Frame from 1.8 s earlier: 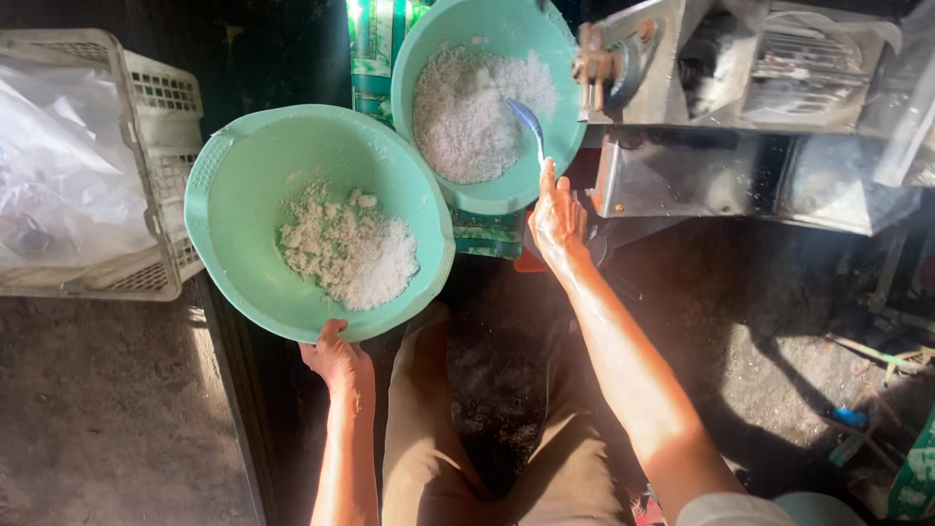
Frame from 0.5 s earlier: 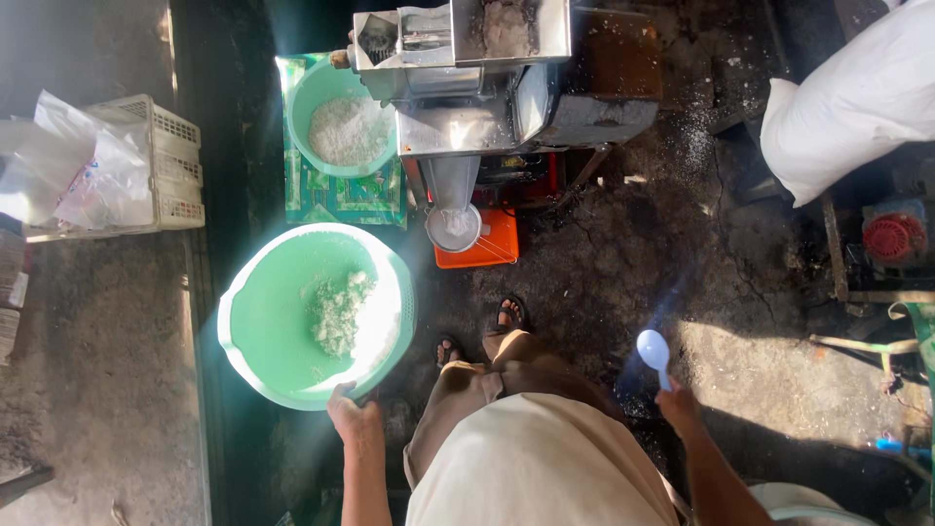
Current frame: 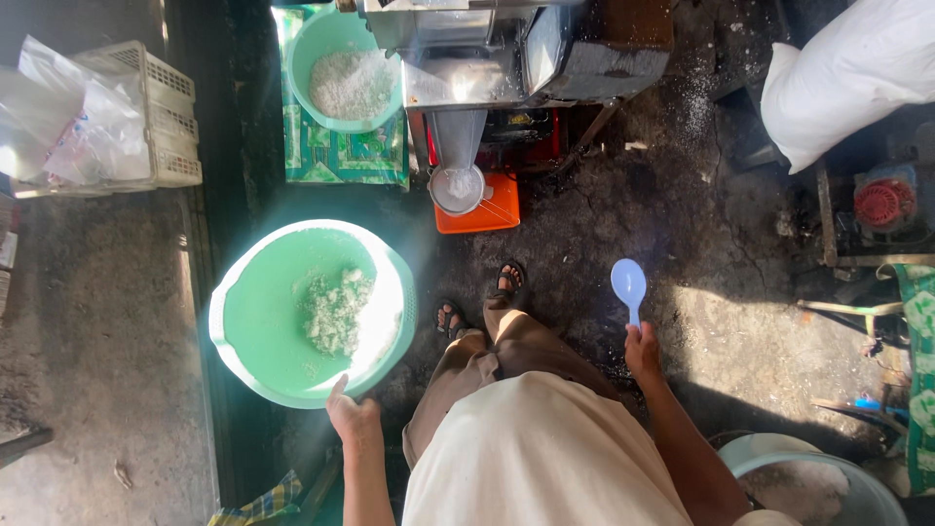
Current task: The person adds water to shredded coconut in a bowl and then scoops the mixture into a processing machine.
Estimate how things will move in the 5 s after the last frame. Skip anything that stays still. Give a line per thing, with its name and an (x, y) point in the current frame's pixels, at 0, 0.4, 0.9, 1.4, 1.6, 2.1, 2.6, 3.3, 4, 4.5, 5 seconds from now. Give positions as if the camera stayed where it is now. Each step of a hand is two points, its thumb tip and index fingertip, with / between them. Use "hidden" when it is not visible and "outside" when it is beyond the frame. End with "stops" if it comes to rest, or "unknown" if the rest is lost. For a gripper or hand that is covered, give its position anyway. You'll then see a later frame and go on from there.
large green plastic basin with shredded coconut: (313, 313) (306, 332) (350, 297) (419, 227) (419, 239) (409, 230) (400, 238) (418, 239) (422, 211) (435, 208) (463, 140)
blue plastic spoon: (630, 291) (608, 281) (643, 57) outside outside outside outside outside outside outside outside
left hand: (352, 391)/(346, 378) (346, 399)/(341, 394) (414, 370)/(394, 355) (488, 276)/(466, 278) (492, 281)/(473, 285) (499, 280)/(492, 281) (469, 286)/(457, 291) (480, 293)/(464, 297) (477, 272)/(468, 277) (484, 272)/(464, 281) (498, 219)/(473, 222)
right hand: (628, 325)/(627, 339) (618, 315)/(616, 315) (669, 119)/(667, 101) outside outside outside outside outside outside outside outside

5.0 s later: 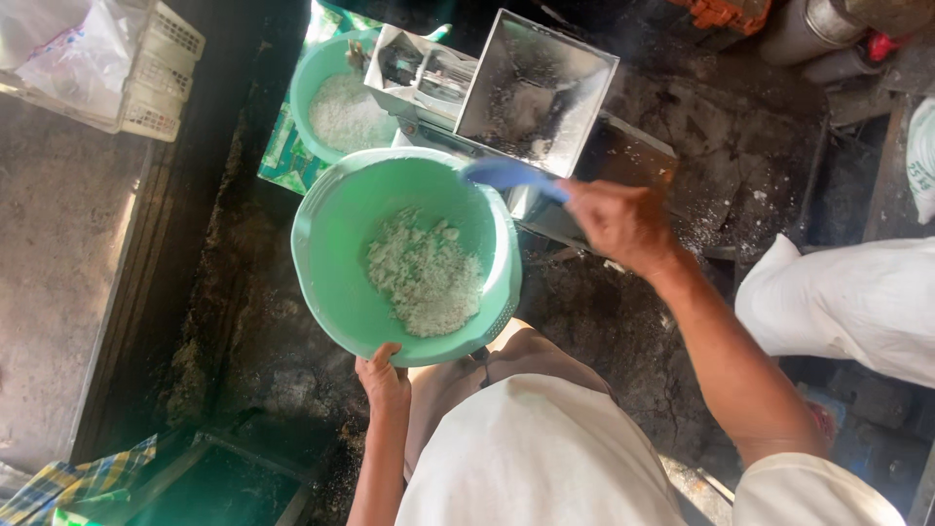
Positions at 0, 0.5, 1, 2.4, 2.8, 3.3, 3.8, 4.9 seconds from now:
large green plastic basin with shredded coconut: (406, 256) (527, 235) (549, 215) (286, 306) (301, 324) (321, 375) (360, 209) (543, 27)
blue plastic spoon: (514, 175) (551, 247) (541, 261) (560, 91) (548, 71) (543, 118) (622, 189) outside
left hand: (401, 351)/(379, 339) (466, 312)/(457, 289) (492, 303)/(481, 273) (325, 407)/(318, 420) (335, 414)/(330, 430) (371, 453)/(356, 454) (358, 326)/(327, 306) (448, 3)/(449, 9)
right hand: (578, 207)/(562, 199) (614, 260)/(581, 256) (577, 310)/(557, 290) (600, 142)/(596, 126) (578, 103)/(577, 84) (584, 125)/(587, 131) (649, 251)/(646, 224) (625, 43)/(610, 9)

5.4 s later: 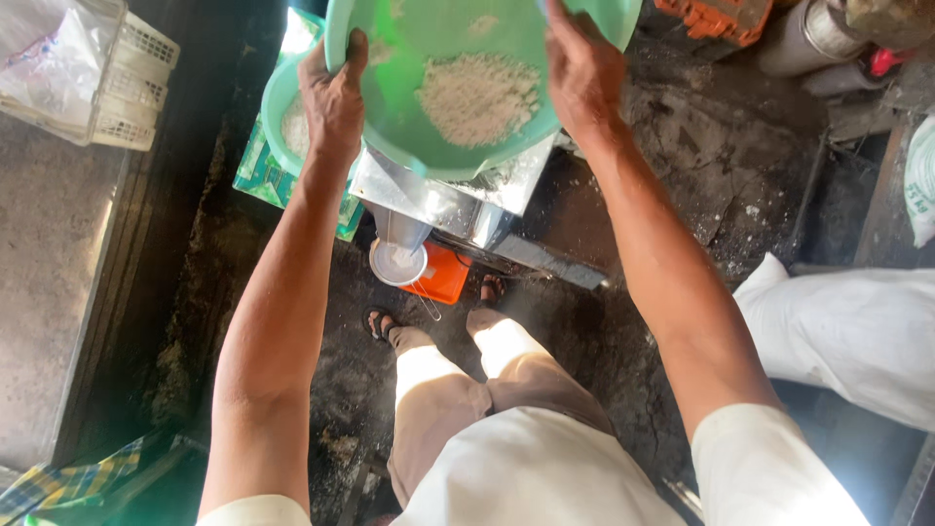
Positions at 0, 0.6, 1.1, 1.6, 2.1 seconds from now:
large green plastic basin with shredded coconut: (475, 61) (476, 53) (482, 62) (507, 55) (506, 53)
blue plastic spoon: (544, 6) (484, 49) (474, 84) (510, 21) (513, 25)
left hand: (362, 40)/(365, 72) (364, 32)/(380, 37) (385, 26)/outside (417, 53)/outside (414, 49)/outside
right hand: (551, 42)/outside (542, 73)/(515, 51) (530, 103)/(503, 79) (552, 64)/(538, 32) (570, 72)/(549, 44)

